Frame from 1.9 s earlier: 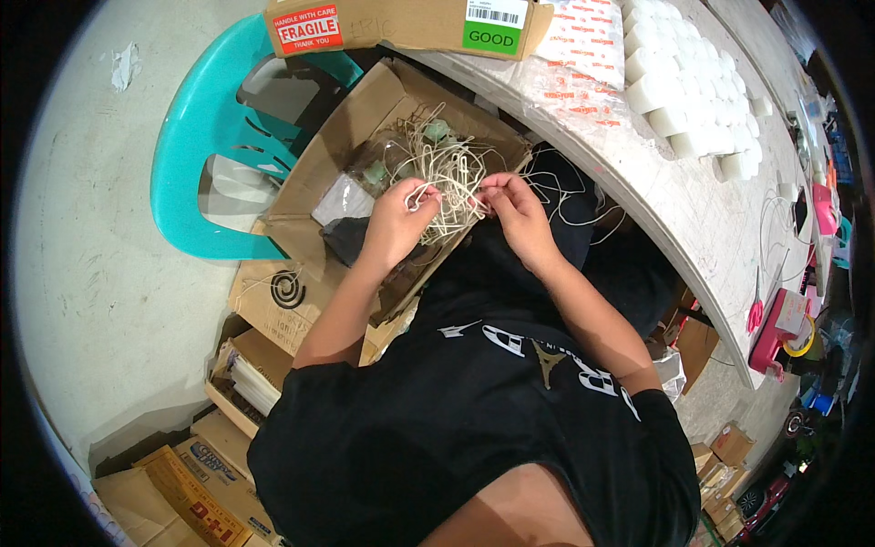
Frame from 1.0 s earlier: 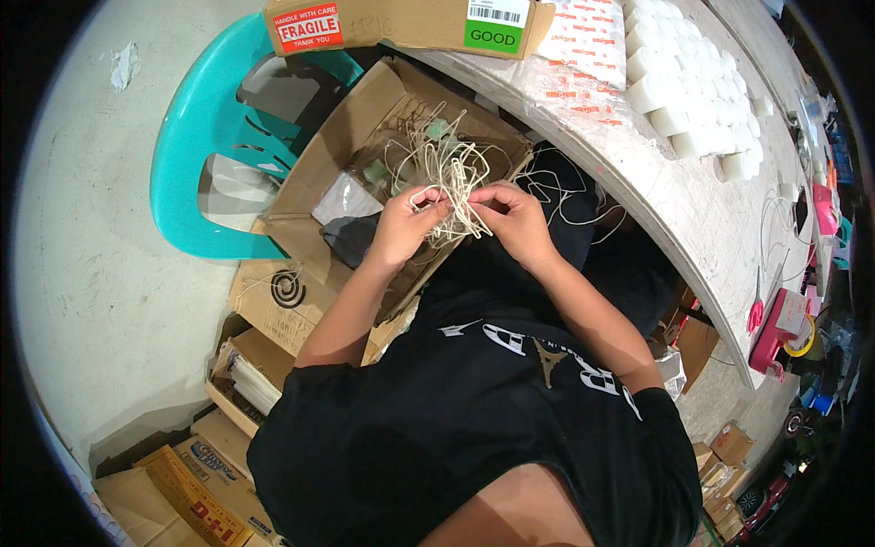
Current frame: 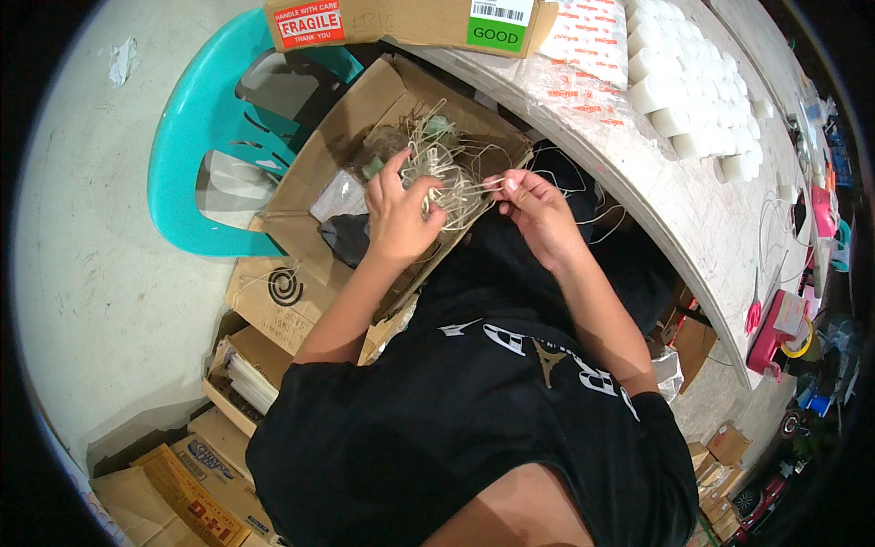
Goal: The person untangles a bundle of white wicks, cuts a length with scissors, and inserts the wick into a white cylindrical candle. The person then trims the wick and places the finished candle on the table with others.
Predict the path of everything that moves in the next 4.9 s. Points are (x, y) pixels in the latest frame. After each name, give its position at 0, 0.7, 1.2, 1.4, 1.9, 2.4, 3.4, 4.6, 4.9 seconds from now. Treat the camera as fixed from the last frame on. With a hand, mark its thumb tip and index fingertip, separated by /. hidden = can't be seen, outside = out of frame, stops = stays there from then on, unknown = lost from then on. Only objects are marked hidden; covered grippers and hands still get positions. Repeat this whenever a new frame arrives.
tangled bundle of white wicks: (440, 181) (408, 169) (407, 160) (408, 157) (409, 170) (427, 166) (453, 216) (450, 229) (450, 232)
left hand: (433, 208)/(437, 187) (422, 202)/(424, 192) (430, 202)/(426, 197) (419, 203)/(419, 198) (418, 184)/(419, 191) (465, 211)/(457, 207) (452, 196)/(460, 192) (456, 186)/(454, 176) (443, 179)/(440, 169)
right hand: (507, 181)/(498, 185) (606, 211)/(590, 211) (813, 308)/(809, 301) (836, 377)/(830, 376) (643, 314)/(649, 294) (463, 216)/(470, 235) (473, 206)/(484, 190) (462, 212)/(457, 210) (458, 218)/(458, 216)

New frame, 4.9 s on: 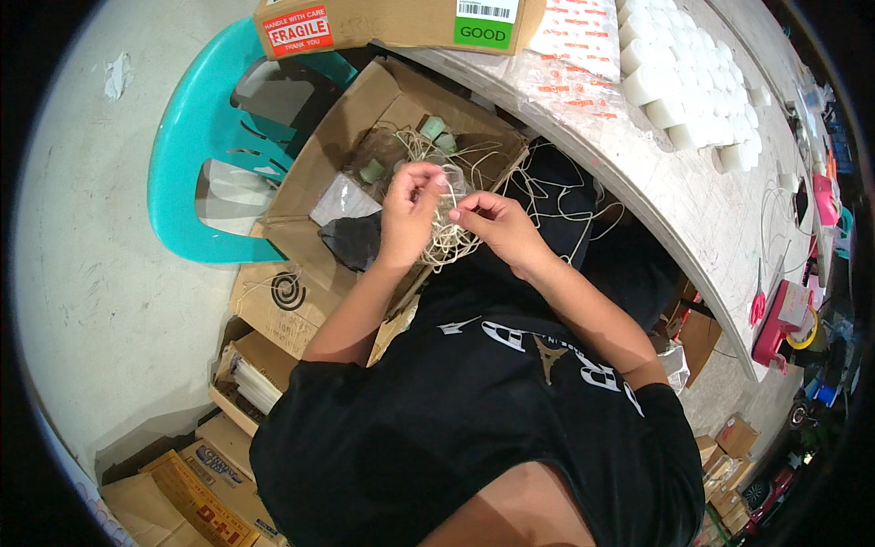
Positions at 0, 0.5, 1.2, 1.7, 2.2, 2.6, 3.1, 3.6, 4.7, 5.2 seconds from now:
tangled bundle of white wicks: (446, 232) (447, 206) (444, 190) (444, 186) (449, 181) (438, 194) (438, 189) (436, 183) (420, 185) (420, 187)
left hand: (437, 179)/(434, 169) (452, 221)/(446, 203) (450, 217)/(451, 208) (441, 217)/(449, 202) (448, 215)/(455, 192) (406, 171)/(418, 177) (460, 232)/(460, 223) (431, 218)/(423, 211) (406, 192)/(412, 179) (406, 195)/(402, 192)
right hand: (453, 218)/(453, 215) (482, 191)/(476, 189) (489, 205)/(459, 216) (528, 233)/(490, 249) (532, 365)/(508, 351) (484, 288)/(481, 244) (461, 204)/(460, 221) (442, 197)/(438, 224) (477, 182)/(491, 174) (617, 261)/(600, 292)

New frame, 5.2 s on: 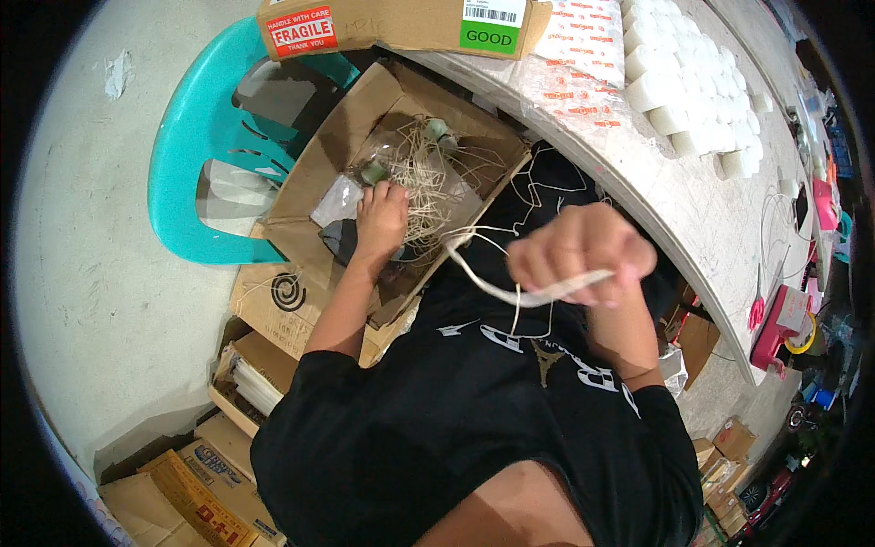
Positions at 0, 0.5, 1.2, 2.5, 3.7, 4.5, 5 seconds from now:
tangled bundle of white wicks: (421, 189) (418, 186) (419, 190) (383, 174) stops
left hand: (407, 197)/(403, 194) (368, 162)/(380, 166) (415, 208)/(413, 202) (349, 170)/(364, 124) (478, 233)/(470, 225) (192, 175)/(214, 202) (310, 205)/(291, 215)
right hand: (621, 269)/(603, 298) (448, 251)/(455, 236) (575, 195)/(560, 221) (580, 171)/(555, 147) (645, 157)/(622, 129) (514, 239)/(501, 228) (540, 215)/(533, 191)

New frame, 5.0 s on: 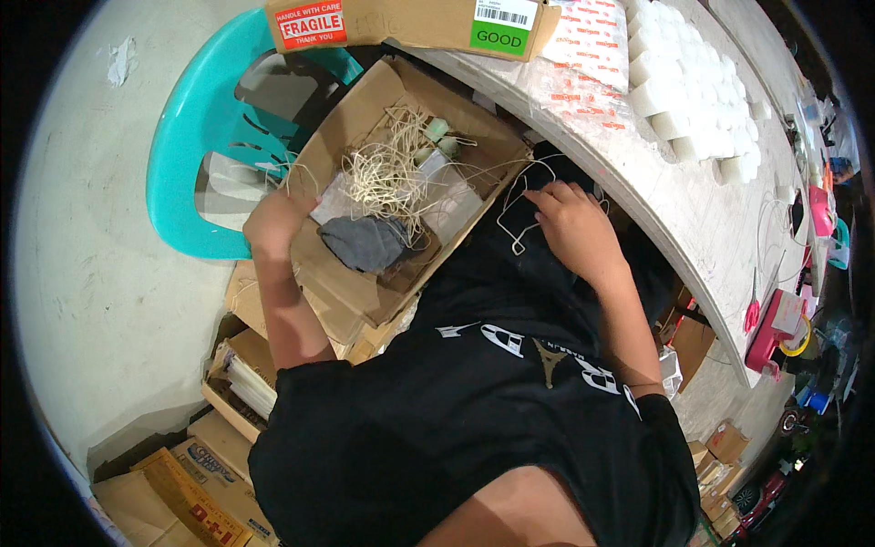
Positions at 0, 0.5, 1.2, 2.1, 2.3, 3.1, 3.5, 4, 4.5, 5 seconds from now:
tangled bundle of white wicks: (384, 172) (390, 175) (442, 184) (456, 184) (461, 181) (443, 194) (455, 184) (445, 175) (454, 185) (442, 194)
length of white wick: hidden hidden hidden (529, 254) (530, 254) (532, 247) (531, 247) (531, 245) (522, 246) (539, 235)
left hand: (311, 202)/(291, 211) (377, 197)/(373, 186) (438, 198)/(431, 159) (434, 206)/(431, 195) (433, 206)/(430, 197) (355, 164)/(356, 163) (378, 173)/(361, 188) (304, 144)/(295, 147) (479, 203)/(479, 176) (455, 194)/(462, 183)
right hand: (542, 217)/(535, 193) (476, 222)/(463, 202) (477, 190)/(484, 183) (508, 197)/(508, 189) (518, 194)/(515, 189) (543, 174)/(543, 176) (539, 174)/(534, 176) (582, 161)/(576, 164) (549, 182)/(543, 182) (570, 201)/(576, 189)

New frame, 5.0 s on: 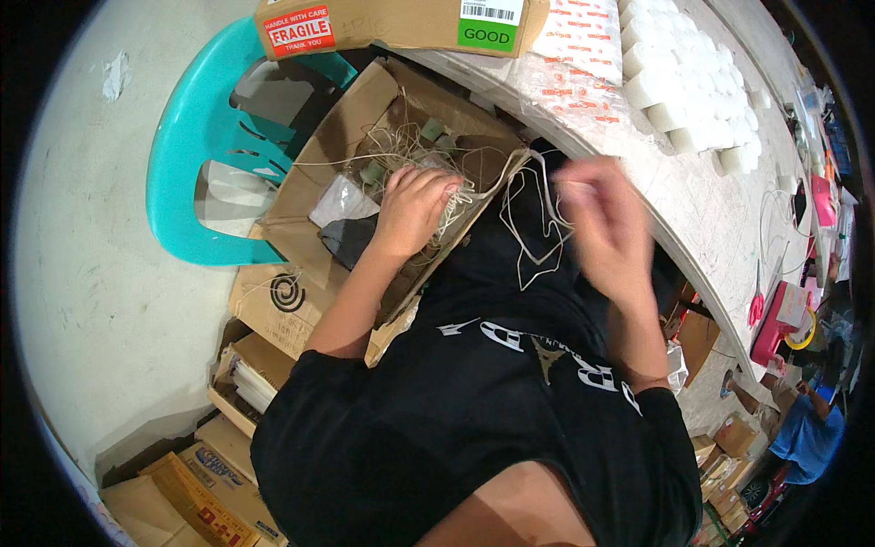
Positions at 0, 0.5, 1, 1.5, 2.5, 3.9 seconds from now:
tangled bundle of white wicks: (437, 194) (443, 205) (423, 185) (431, 198) (426, 158) (426, 158)
length of white wick: (533, 232) (529, 272) (524, 274) (488, 290) (496, 256) (600, 271)
left hand: (452, 193)/(459, 182) (449, 194)/(449, 185) (444, 212)/(447, 203) (437, 204)/(445, 195) (483, 247)/(486, 225) (702, 228)/(690, 227)
right hand: (564, 197)/(570, 184) (463, 194)/(470, 187) (444, 201)/(461, 178) (461, 287)/(468, 284) (507, 231)/(489, 231) (756, 290)/(772, 286)

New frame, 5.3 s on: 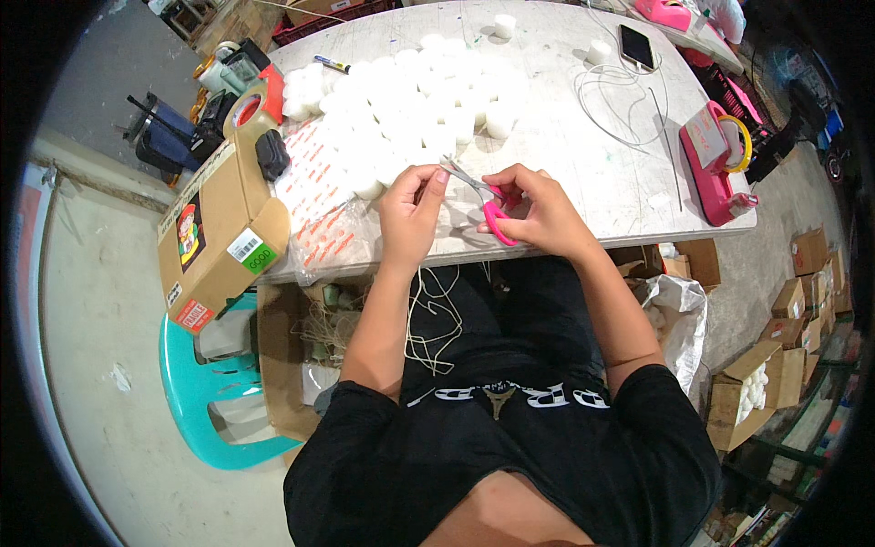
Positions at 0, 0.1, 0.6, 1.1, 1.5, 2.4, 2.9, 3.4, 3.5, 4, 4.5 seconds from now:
length of white wick: (432, 317) (431, 318) (432, 320) (430, 320) (429, 319) (427, 319) (423, 318) (437, 306) stops
pink-handled scissors: (489, 205) (492, 206) (514, 215) (504, 216) (511, 216) (506, 205) stops
white charging cable: (618, 104) (618, 104) (618, 104) (618, 104) (618, 104) (618, 104) (618, 104) (618, 104) (618, 104) (618, 90) (665, 75)
left hand: (440, 171)/(445, 173) (447, 176)/(449, 180) (466, 189)/(465, 188) (471, 195)/(467, 196) (471, 195)/(468, 196) (423, 176)/(435, 170) (379, 178)/(396, 188) (559, 94)/(556, 105) (565, 108)/(560, 116) (563, 131)/(556, 132) (566, 150)/(562, 149)
right hand: (490, 216)/(491, 185) (493, 217)/(493, 189) (515, 225)/(515, 203) (498, 242)/(509, 204) (503, 233)/(518, 211) (447, 188)/(432, 165) (405, 202)/(404, 176) (554, 104)/(569, 85) (565, 111)/(580, 91) (621, 131)/(615, 119) (650, 87)/(647, 74)

